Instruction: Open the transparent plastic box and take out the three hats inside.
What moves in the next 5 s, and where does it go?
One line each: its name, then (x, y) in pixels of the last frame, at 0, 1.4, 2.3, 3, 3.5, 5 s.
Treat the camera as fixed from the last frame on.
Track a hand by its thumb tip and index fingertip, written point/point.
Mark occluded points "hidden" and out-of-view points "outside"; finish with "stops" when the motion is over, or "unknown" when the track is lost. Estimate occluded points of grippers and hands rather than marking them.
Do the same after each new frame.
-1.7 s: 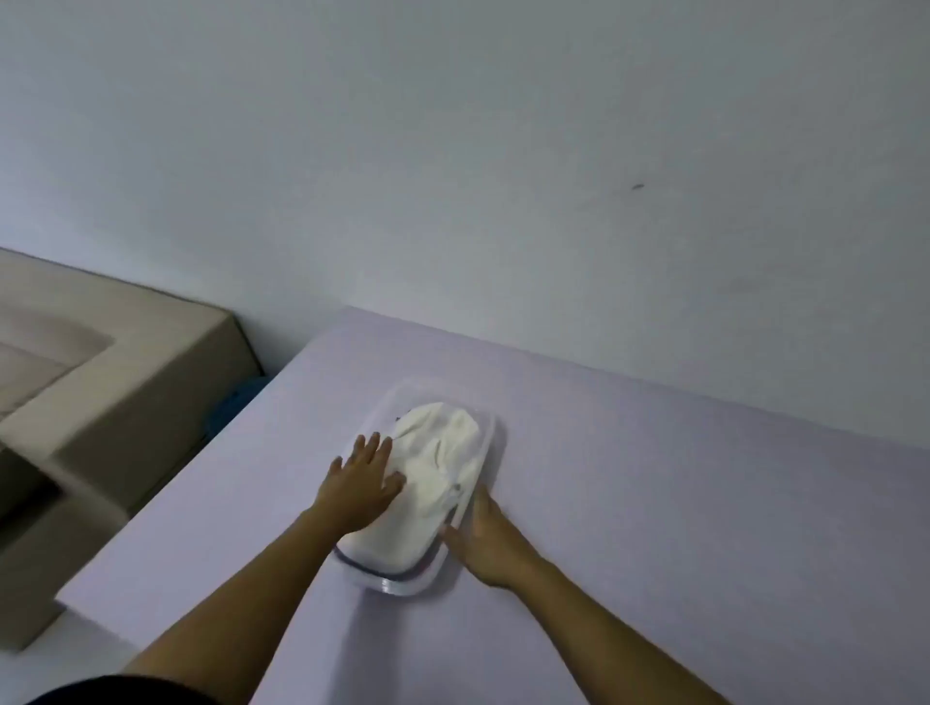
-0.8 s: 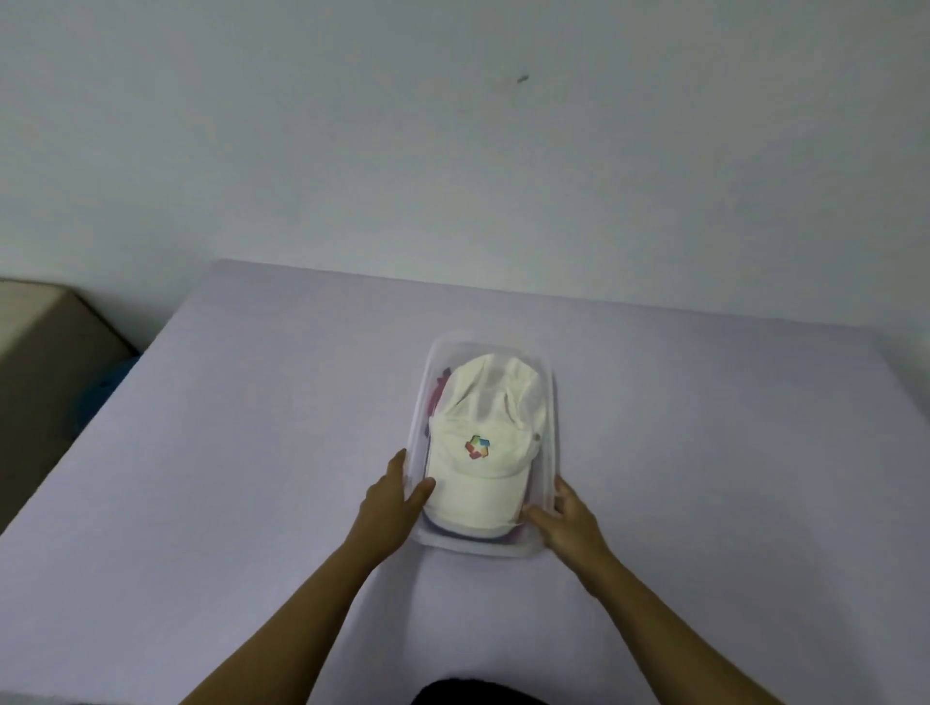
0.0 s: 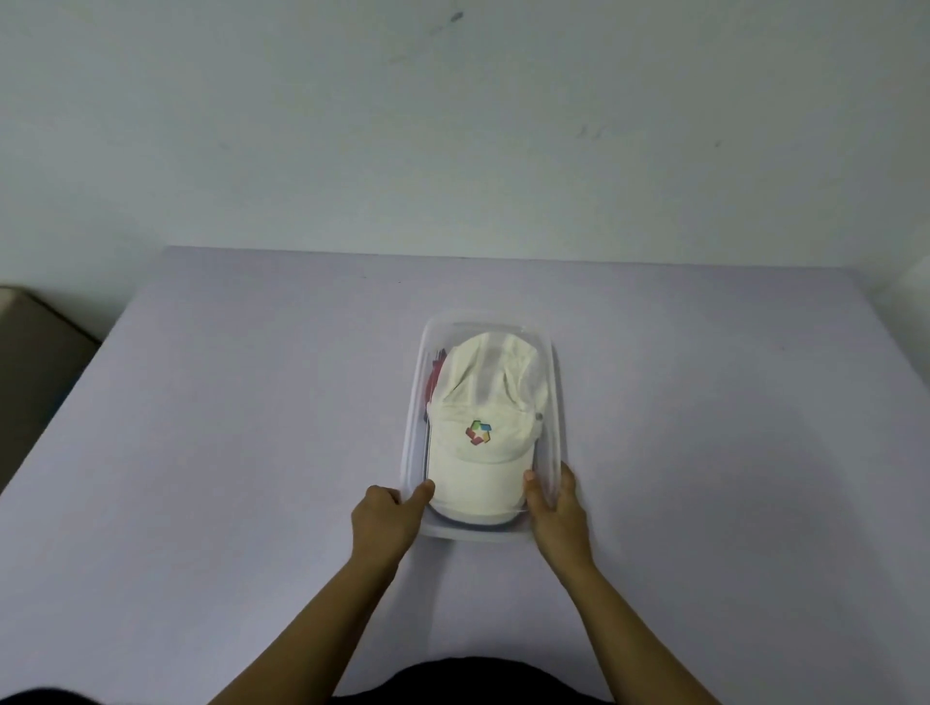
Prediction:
transparent plastic lid: (481, 426) (341, 416) (350, 426) stops
white cap with colorful logo: (484, 427) (484, 427) (480, 419) (551, 361) (616, 387) (630, 350)
red cap with black patch: (434, 376) (434, 376) (434, 376) (434, 376) (434, 376) (547, 343)
left hand: (427, 479)/(408, 511) (278, 436)/(256, 427) (427, 418)/(407, 394) (409, 434)/(398, 403) stops
right hand: (527, 471)/(557, 459) (542, 498)/(562, 442) (498, 520)/(467, 426) (577, 440)/(583, 382) (666, 466)/(623, 404) (594, 426)/(605, 382)

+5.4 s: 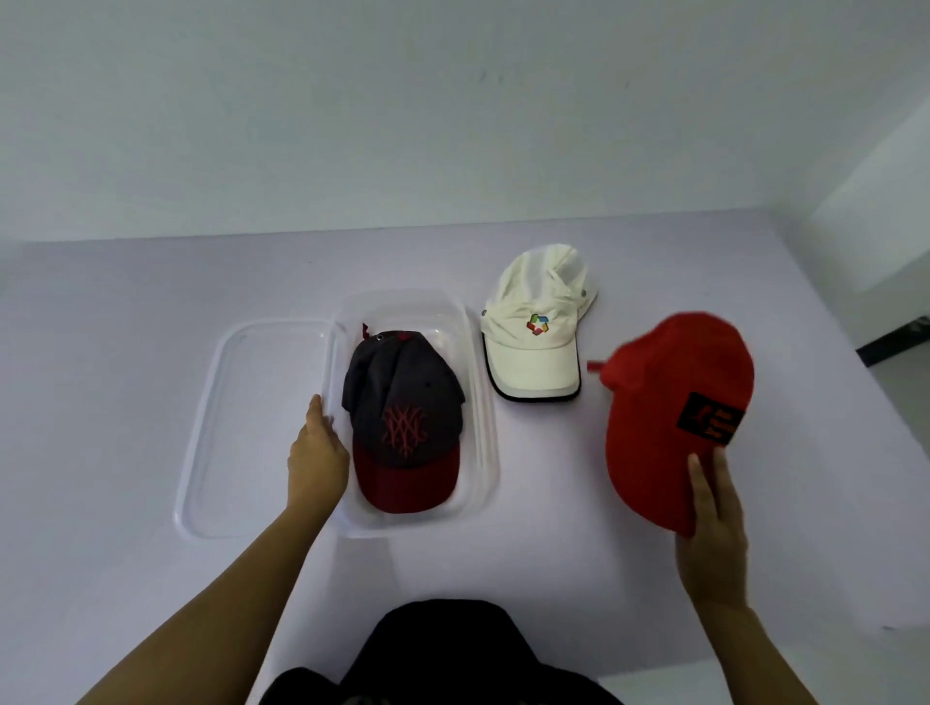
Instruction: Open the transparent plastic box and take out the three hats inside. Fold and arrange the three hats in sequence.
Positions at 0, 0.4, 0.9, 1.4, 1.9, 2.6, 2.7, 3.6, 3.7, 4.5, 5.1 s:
red cap with black patch: (677, 416) (658, 421) (678, 399) (698, 402) stops
dark gray cap with maroon brim: (404, 420) (403, 417) (401, 410) (414, 393) (584, 450) (562, 455) (562, 446) (567, 451) stops
left hand: (329, 431)/(313, 401) (390, 425)/(356, 428) (386, 408)/(371, 450) (386, 453)/(393, 428) (560, 528)/(578, 526) (574, 518)/(563, 464) (575, 523)/(555, 455) (570, 530)/(613, 482) (591, 542)/(600, 490) (591, 518)/(602, 472) (584, 520)/(615, 477)
right hand: (681, 516)/(697, 453) (704, 513)/(685, 447) (744, 487)/(711, 429) (674, 463)/(680, 422) (659, 486)/(630, 462) (619, 479)/(630, 456) (618, 471)/(624, 449) (633, 525)/(634, 459) (630, 537)/(626, 471) (629, 517)/(621, 460) (631, 523)/(620, 461)

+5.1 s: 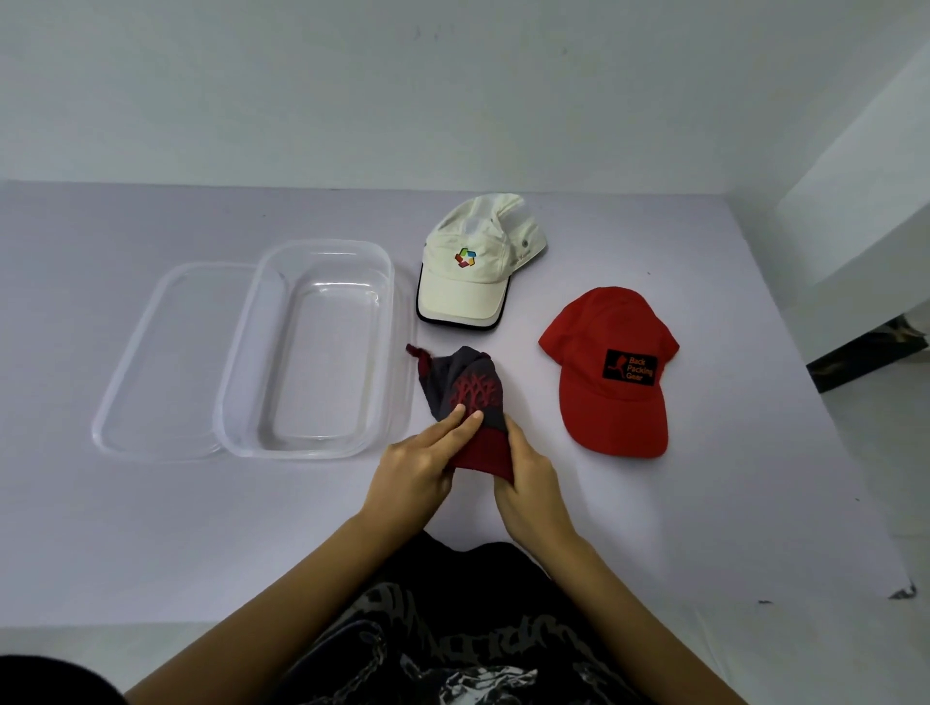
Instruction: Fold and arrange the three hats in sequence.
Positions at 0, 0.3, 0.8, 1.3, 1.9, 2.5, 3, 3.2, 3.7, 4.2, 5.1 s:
dark gray cap with maroon brim: (466, 407) (464, 406) (472, 396) (478, 392) (447, 411) (473, 414) (472, 420) (473, 417) (476, 421) (478, 428) (475, 435)
left hand: (446, 451)/(480, 413) (416, 460)/(454, 403) (434, 443)/(436, 389) (405, 467)/(429, 372) (420, 318)/(442, 341) (447, 334)/(463, 350) (439, 348)/(441, 369) (437, 341)/(439, 362) (441, 340)/(442, 360) (442, 348)/(439, 372) (454, 347)/(445, 372)
right hand: (496, 461)/(496, 404) (503, 466)/(500, 404) (505, 464)/(517, 388) (504, 451)/(504, 378) (536, 476)/(493, 399) (501, 370)/(493, 366) (501, 356)/(497, 363) (506, 352)/(503, 370) (495, 358)/(490, 361) (503, 357)/(494, 372) (497, 360)/(500, 369)

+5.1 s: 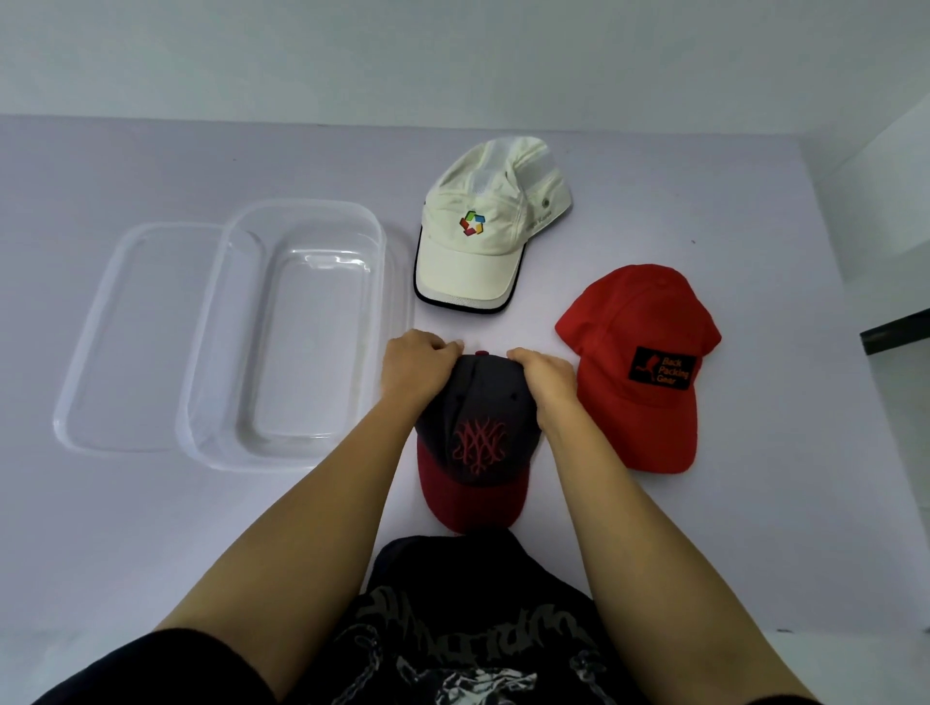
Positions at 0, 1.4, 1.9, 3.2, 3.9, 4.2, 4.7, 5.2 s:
red cap with black patch: (639, 365) (639, 365) (639, 365) (639, 365) (639, 365) (643, 363) (636, 391) (639, 403)
dark gray cap with maroon brim: (477, 438) (472, 423) (484, 424) (474, 416) (484, 428) stops
left hand: (455, 338)/(444, 369) (379, 326)/(392, 319) (416, 367)/(429, 389) (455, 431)/(451, 386) (554, 486)/(558, 428) (603, 475)/(609, 409) (624, 480)/(618, 427) (661, 484)/(626, 408)
right hand: (505, 353)/(509, 363) (565, 343)/(553, 349) (538, 359)/(533, 370) (540, 459)/(536, 419) (615, 516)/(657, 464) (657, 470)/(693, 413) (670, 472)/(696, 418) (675, 487)/(700, 419)

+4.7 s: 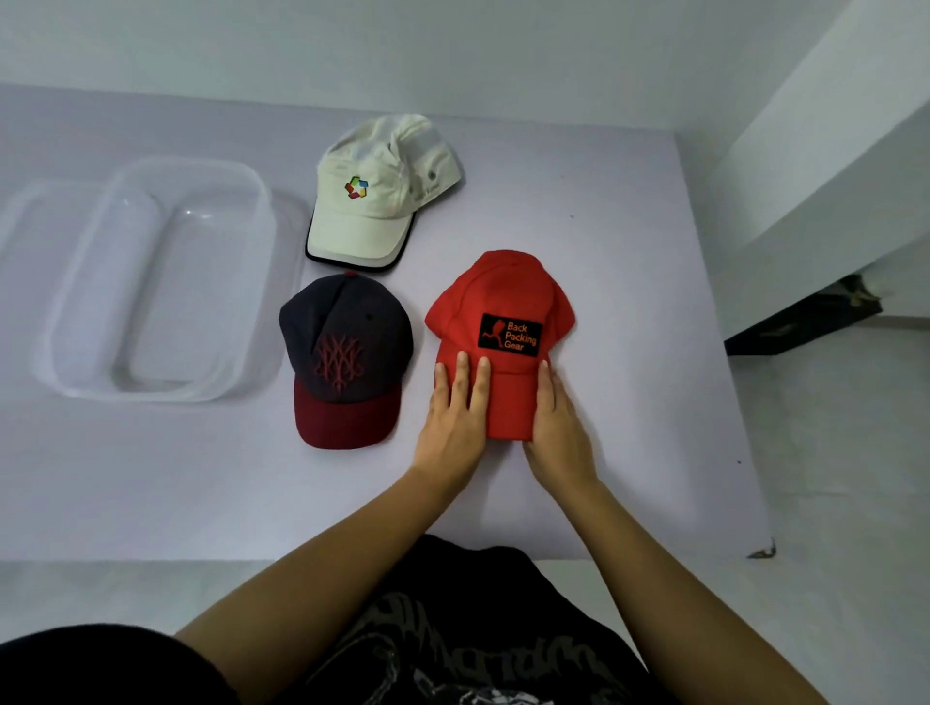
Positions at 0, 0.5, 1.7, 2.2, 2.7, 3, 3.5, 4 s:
red cap with black patch: (501, 342) (485, 342) (491, 316) (489, 317) (488, 319) (476, 344) (453, 355) (512, 382)
left hand: (474, 415)/(477, 370) (485, 405)/(458, 337) (447, 381)/(435, 285) unknown
right hand: (523, 411)/(547, 362) (505, 411)/(523, 347) (532, 369)/(562, 294) unknown

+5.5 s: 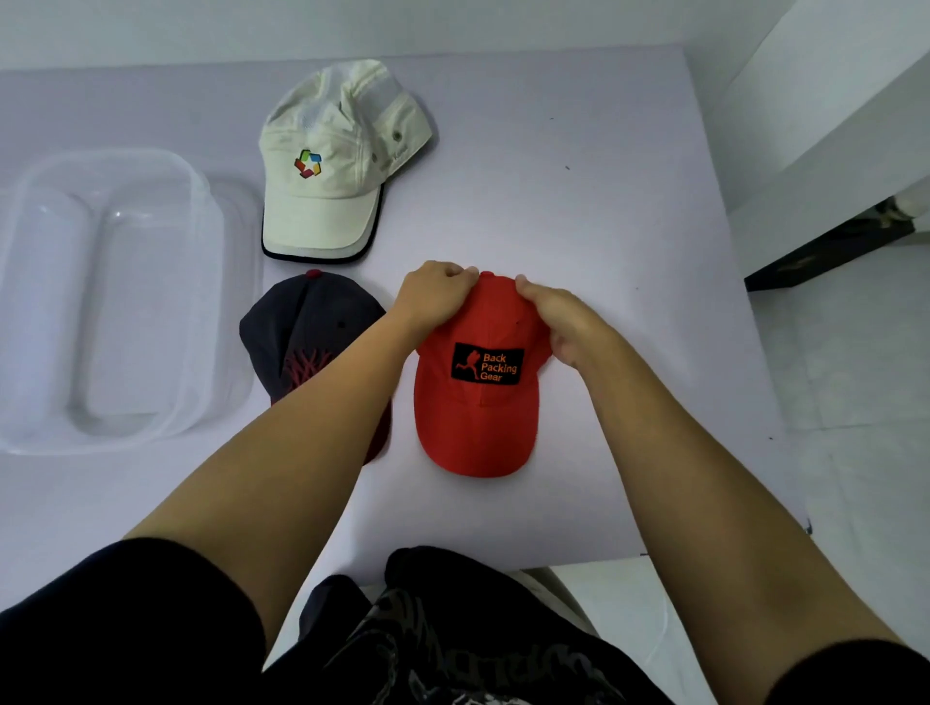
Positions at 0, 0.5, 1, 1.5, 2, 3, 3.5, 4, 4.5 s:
white cap with colorful logo: (331, 161) (331, 161) (331, 161) (331, 161) (331, 161) (331, 161) (330, 167) (338, 147) (311, 109)
left hand: (472, 264)/(469, 296) (422, 248)/(428, 254) (413, 300)/(422, 309) (450, 408)/(434, 395) (457, 402)/(450, 371) (245, 236)/(246, 253) (287, 263)/(283, 193) (307, 231)/(312, 193) (278, 157)/(245, 93)
right hand: (509, 278)/(501, 296) (556, 263)/(550, 276) (544, 288)/(541, 312) (500, 430)/(527, 372) (491, 439)/(511, 365) (322, 253)/(339, 186) (327, 259)/(339, 200) (337, 221)/(349, 151) (310, 169)/(312, 92)

